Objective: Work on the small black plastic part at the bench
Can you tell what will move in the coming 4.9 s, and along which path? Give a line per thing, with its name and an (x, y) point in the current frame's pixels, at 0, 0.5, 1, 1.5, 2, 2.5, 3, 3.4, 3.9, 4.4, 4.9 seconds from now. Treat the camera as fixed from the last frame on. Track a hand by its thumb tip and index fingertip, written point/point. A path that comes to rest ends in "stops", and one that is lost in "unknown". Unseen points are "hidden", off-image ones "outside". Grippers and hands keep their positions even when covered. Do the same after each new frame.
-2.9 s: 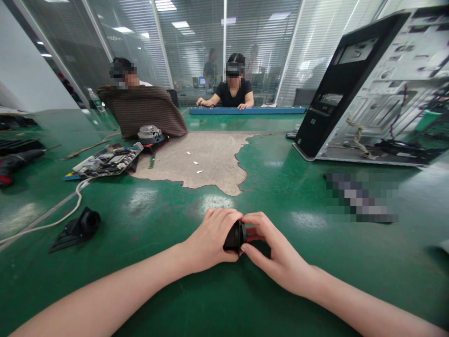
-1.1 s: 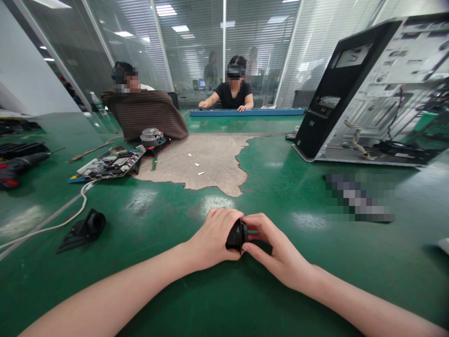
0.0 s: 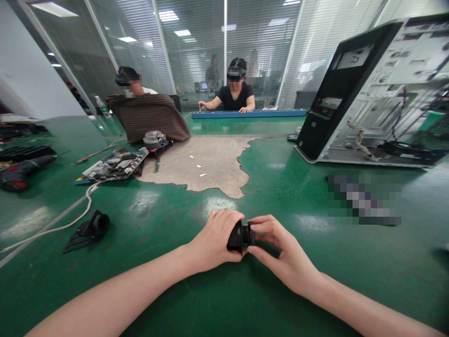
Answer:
small black plastic part: (239, 236) (237, 241) (238, 242) (239, 242) (239, 242) (238, 248) stops
left hand: (241, 250)/(246, 221) (246, 257)/(248, 224) (246, 256)/(248, 225) (246, 255)/(249, 224) (246, 258)/(249, 225) (248, 264)/(248, 230) (248, 266)/(249, 235) (249, 267)/(249, 233) (245, 262)/(248, 232) stops
right hand: (254, 248)/(251, 235) (243, 250)/(246, 232) (248, 245)/(247, 239) (248, 250)/(245, 238) (247, 242)/(243, 234) (248, 245)/(247, 242) (248, 261)/(245, 249) (248, 248)/(247, 244) (249, 262)/(244, 251) (246, 265)/(246, 247) (248, 252)/(244, 242)

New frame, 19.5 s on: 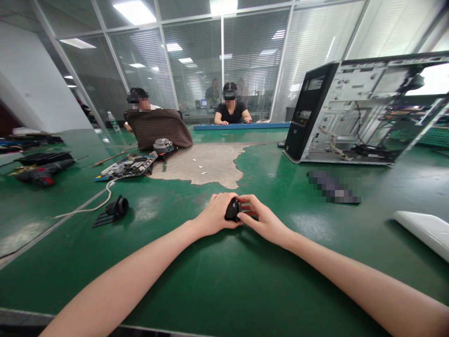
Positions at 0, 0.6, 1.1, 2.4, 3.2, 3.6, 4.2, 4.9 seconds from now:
right hand: (240, 215)/(237, 203) (240, 215)/(238, 203) (241, 214)/(239, 206) (241, 216)/(239, 206) (240, 217)/(237, 205) (241, 219)/(240, 209) (241, 217)/(238, 203) (245, 213)/(243, 194)

